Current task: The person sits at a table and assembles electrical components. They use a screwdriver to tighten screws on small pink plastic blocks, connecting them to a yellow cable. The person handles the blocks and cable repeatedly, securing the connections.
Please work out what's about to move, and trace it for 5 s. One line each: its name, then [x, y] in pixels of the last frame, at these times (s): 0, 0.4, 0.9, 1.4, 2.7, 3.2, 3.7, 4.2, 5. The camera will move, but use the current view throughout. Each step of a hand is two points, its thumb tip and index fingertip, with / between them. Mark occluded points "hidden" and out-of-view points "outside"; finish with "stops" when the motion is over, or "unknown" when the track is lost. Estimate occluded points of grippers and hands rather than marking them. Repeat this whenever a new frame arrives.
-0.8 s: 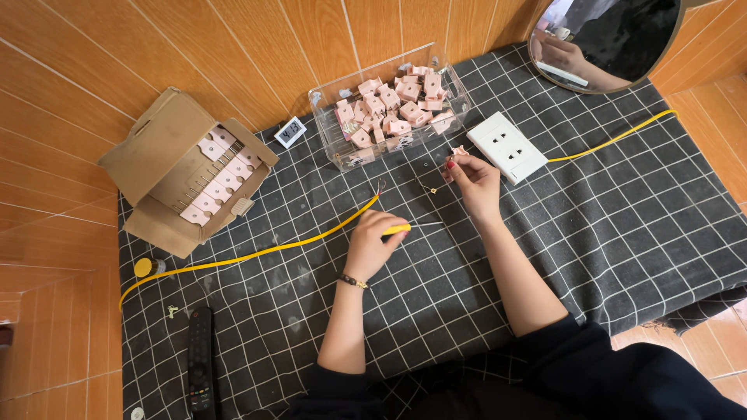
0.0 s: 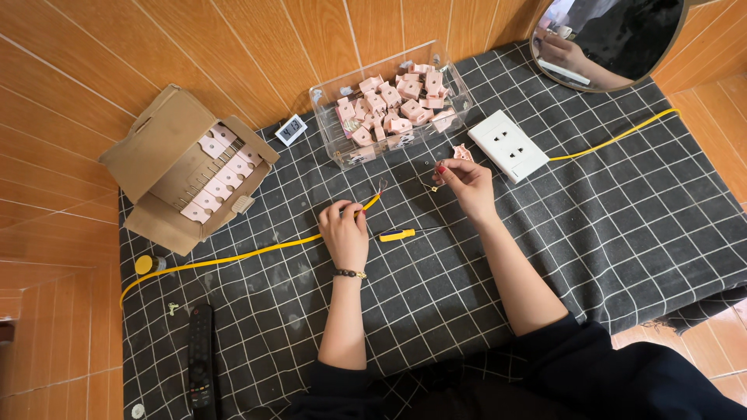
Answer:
yellow screwdriver: [404, 234] [404, 234] [404, 234] [404, 234] [404, 234] [403, 236] [374, 215] [367, 208] [364, 211]
yellow cable with stripped end: [257, 252] [262, 253] [270, 252] stops
small metal plug pin: [438, 168] [431, 174] [421, 185] [417, 193] [415, 192] [421, 185] [422, 184] [419, 187] [418, 191]
left hand: [362, 209]/[361, 202] [374, 206]/[375, 198] [392, 216]/[399, 207] [392, 218]/[399, 208] [395, 222]/[401, 217] [404, 239]/[401, 229] [379, 214]/[377, 205] [372, 205]/[368, 193] [370, 204]/[366, 196]
right hand: [434, 163]/[433, 159] [426, 171]/[427, 166] [422, 178]/[420, 173] [416, 188]/[414, 183] [415, 179]/[414, 176] [421, 167]/[420, 165] [424, 168]/[423, 166] [419, 170]/[417, 167] [415, 172]/[415, 168]

